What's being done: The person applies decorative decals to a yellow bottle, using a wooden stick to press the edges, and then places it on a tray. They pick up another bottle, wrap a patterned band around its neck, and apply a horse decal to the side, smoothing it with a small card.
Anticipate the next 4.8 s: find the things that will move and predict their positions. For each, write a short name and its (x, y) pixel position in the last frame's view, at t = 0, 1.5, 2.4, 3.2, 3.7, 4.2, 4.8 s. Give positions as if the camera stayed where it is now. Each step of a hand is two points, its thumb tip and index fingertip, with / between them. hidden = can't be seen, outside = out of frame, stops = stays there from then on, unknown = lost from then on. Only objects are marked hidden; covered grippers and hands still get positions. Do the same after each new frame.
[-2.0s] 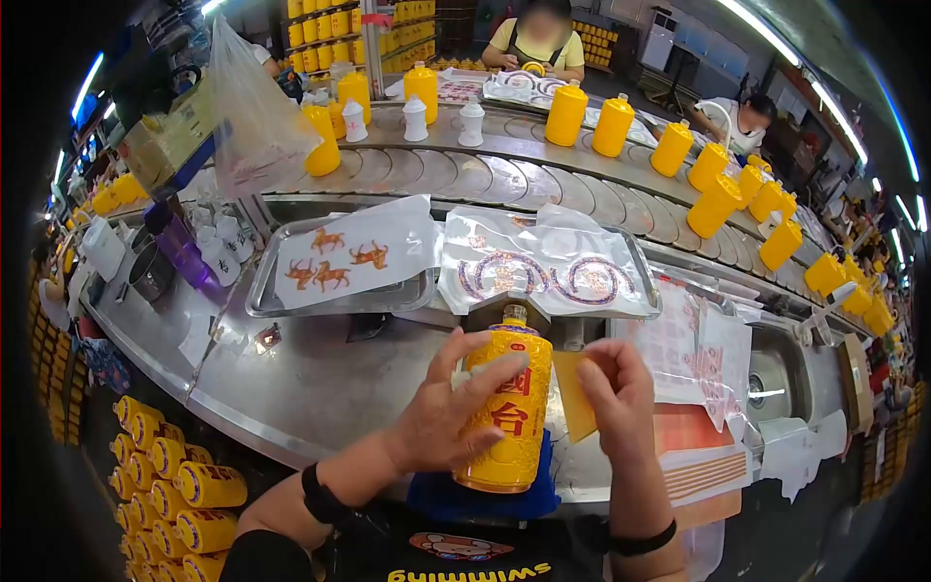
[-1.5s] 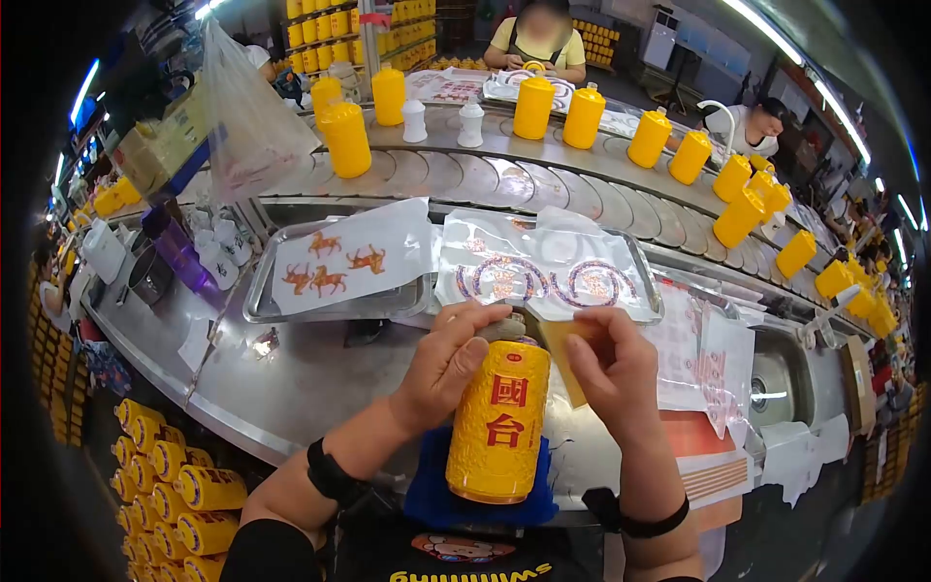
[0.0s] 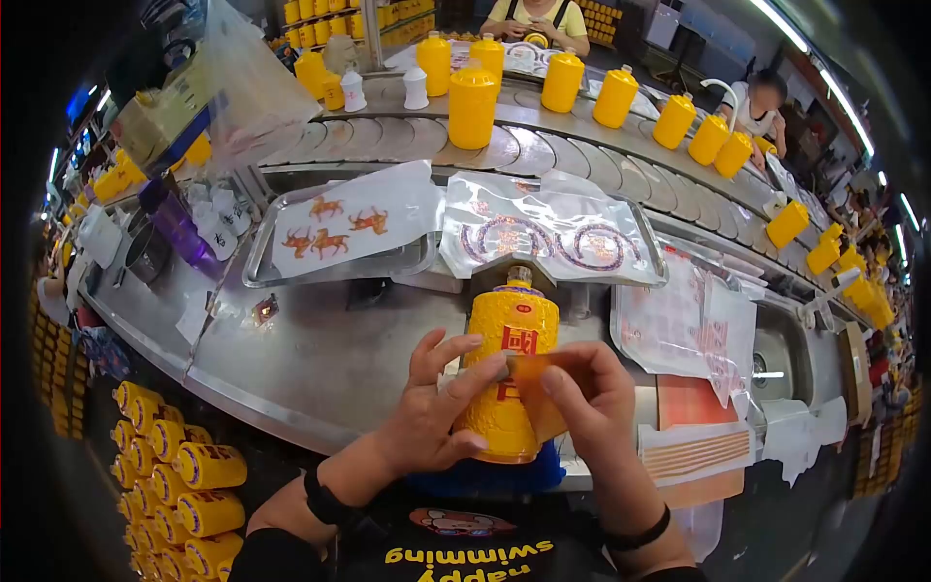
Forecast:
small yellow scraper card: (537, 394) hidden (561, 406) hidden hidden hidden hidden
left hand: (490, 440)/(497, 360) (485, 455)/(456, 373) (486, 487)/(496, 408) (497, 474)/(517, 416) (453, 452)/(457, 389) (451, 441)/(446, 379) (453, 433)/(446, 372)
right hand: (549, 373)/(552, 356) (516, 488)/(513, 483) (577, 385)/(571, 380) (705, 380)/(694, 369) (744, 365)/(732, 348) (746, 334)/(739, 333) (751, 340)/(757, 337)

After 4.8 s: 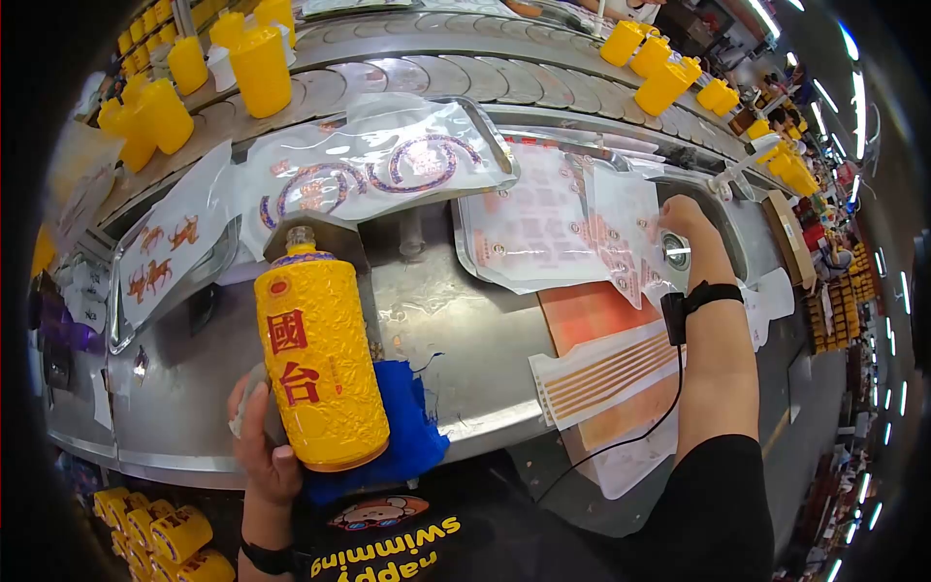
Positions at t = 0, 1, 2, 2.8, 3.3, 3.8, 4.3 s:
yellow bottle with red characters and horse decal: (320, 359) (321, 361) (293, 385) (291, 376) (304, 368) stops
small round emblem decal: hidden hidden (327, 438) (310, 436) (323, 414) stops
left hand: (285, 448)/(261, 380) (292, 453)/(268, 387) (311, 460)/(301, 445) (306, 453)/(296, 440) (300, 429)/(273, 378) (305, 429)/(265, 363) (316, 413)/(261, 339)
right hand: (657, 222)/(664, 218) (662, 225)/(670, 221) (349, 454)/(357, 441) (347, 430)/(364, 405) (341, 434)/(369, 396) (331, 423)/(364, 389) (342, 430)/(369, 393)

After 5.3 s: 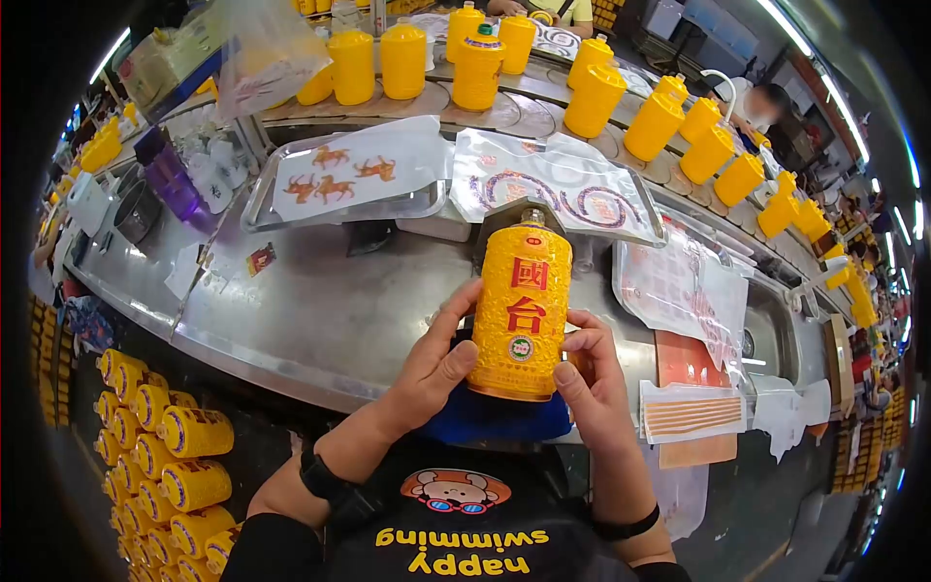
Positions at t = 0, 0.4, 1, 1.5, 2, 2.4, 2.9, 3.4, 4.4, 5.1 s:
small yellow scraper card: hidden (574, 358) hidden hidden (575, 361) (554, 356) (521, 347) (504, 400) (516, 426) (506, 419)
small round emblem decal: (521, 349) (521, 348) (520, 348) (520, 349) (521, 350) (522, 350) (520, 349) (521, 350) (524, 351) (543, 353)
left hand: (475, 347)/(478, 285) (491, 363)/(478, 287) (493, 364)/(479, 287) (481, 357)/(477, 288) (486, 365)/(478, 293) (511, 371)/(475, 291) (485, 359)/(472, 292) (487, 409)/(483, 342) (504, 396)/(480, 313) (510, 396)/(494, 312)
right hand: (555, 368)/(567, 349) (546, 372)/(567, 345) (546, 373)/(565, 345) (542, 378)/(566, 344) (541, 377)/(567, 344) (580, 354)/(603, 314) (532, 370)/(534, 359) (530, 420)/(530, 410) (542, 433)/(533, 415) (528, 444)/(525, 426)

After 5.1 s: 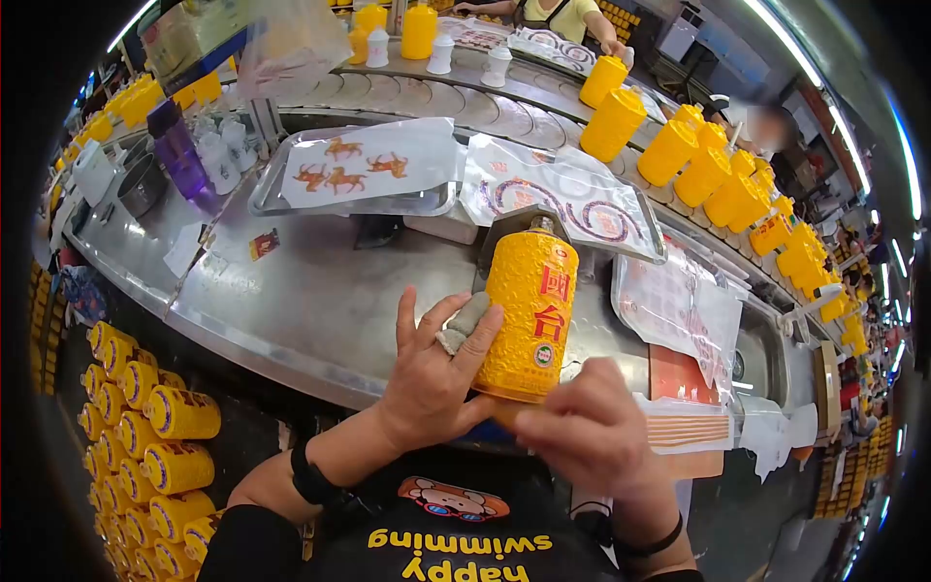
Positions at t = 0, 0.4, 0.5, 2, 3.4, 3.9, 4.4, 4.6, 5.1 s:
yellow bottle with red characters and horse decal: (527, 313) (526, 312) (526, 313) (530, 311) (531, 314) (507, 375) (195, 495) (206, 498) (211, 502)
small yellow scraper card: (508, 415) (551, 362) (547, 365) (524, 379) hidden hidden hidden hidden hidden
small round emblem decal: (544, 355) hidden hidden (528, 348) (551, 358) (546, 430) hidden hidden hidden
left hand: (509, 396)/(500, 311) (513, 399)/(489, 311) (511, 400)/(488, 314) (502, 394)/(491, 309) (497, 326)/(495, 272) (465, 244)/(501, 254) (170, 489)/(159, 479) (192, 487)/(183, 493) (194, 496)/(186, 500)
right hand: (527, 442)/(527, 422) (574, 342)/(581, 336) (561, 350)/(568, 346) (545, 393)/(548, 379) (564, 404)/(601, 349) (542, 436)/(600, 375) (376, 476)/(370, 417) (393, 448)/(380, 403) (427, 428)/(404, 400)

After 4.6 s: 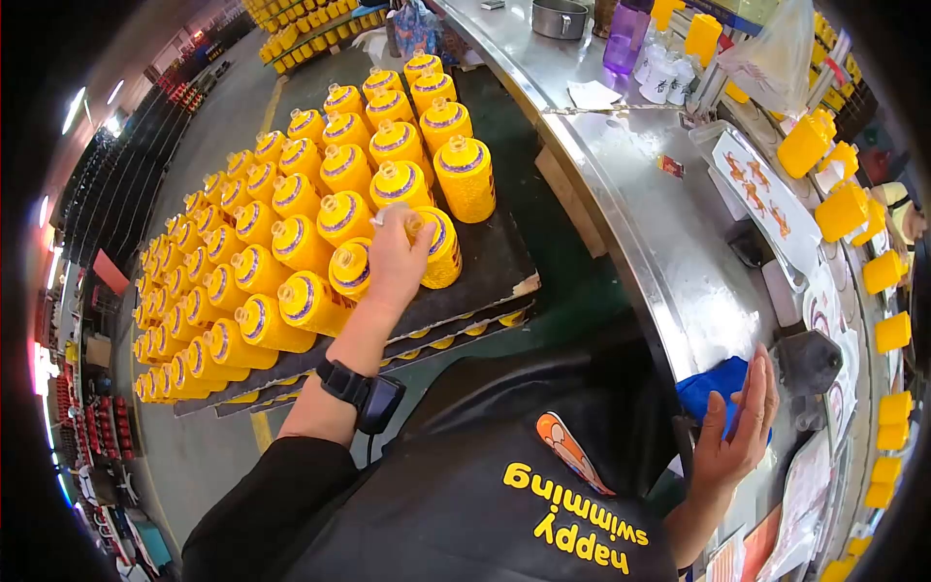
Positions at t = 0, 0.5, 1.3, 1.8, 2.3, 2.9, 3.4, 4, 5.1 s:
yellow bottle with red characters and horse decal: (432, 247) (432, 254) (445, 267) (556, 309) (563, 311) (553, 317) (552, 315) (547, 304) (471, 259)
small yellow scraper card: hidden hidden (673, 387) hidden hidden hidden hidden hidden (839, 486)
left hand: (434, 227)/(414, 221) (428, 234)/(408, 227) (434, 231)/(416, 227) (506, 211)/(506, 224) (518, 215)/(514, 229) (526, 222)/(514, 238) (531, 221)/(516, 242) (516, 228)/(503, 231) (502, 202)/(483, 192)
right hand: (726, 390)/(759, 357) (740, 400)/(751, 370) (682, 401)/(680, 378) (606, 402)/(598, 381) (610, 405)/(605, 386) (598, 401)/(590, 392) (600, 398)/(587, 390) (594, 395)/(586, 383) (863, 482)/(871, 450)

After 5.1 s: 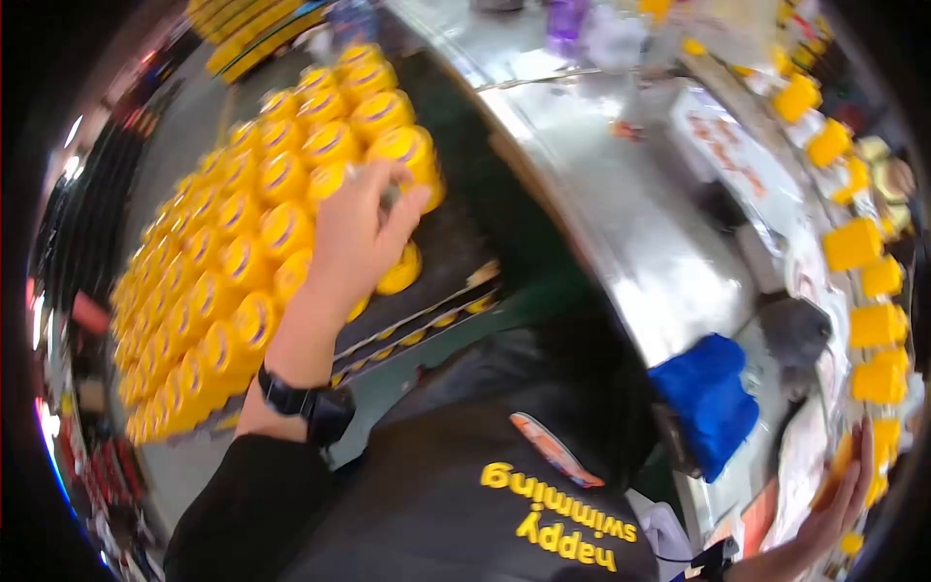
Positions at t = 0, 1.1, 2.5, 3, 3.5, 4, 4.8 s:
small yellow scraper card: (835, 469) hidden hidden hidden hidden (858, 348) (834, 333)
plain yellow bottle: hidden (897, 304) (735, 285) (739, 281) (787, 291) (765, 292) (772, 284)
purple patterned band decal: hidden hidden hidden hidden hidden (852, 313) (813, 287)
left hand: (422, 200)/(402, 192) (729, 256)/(724, 235) (722, 323)/(733, 202) (717, 337)/(725, 210) (815, 285)/(809, 270) (798, 290)/(795, 252) (793, 286)/(789, 241)

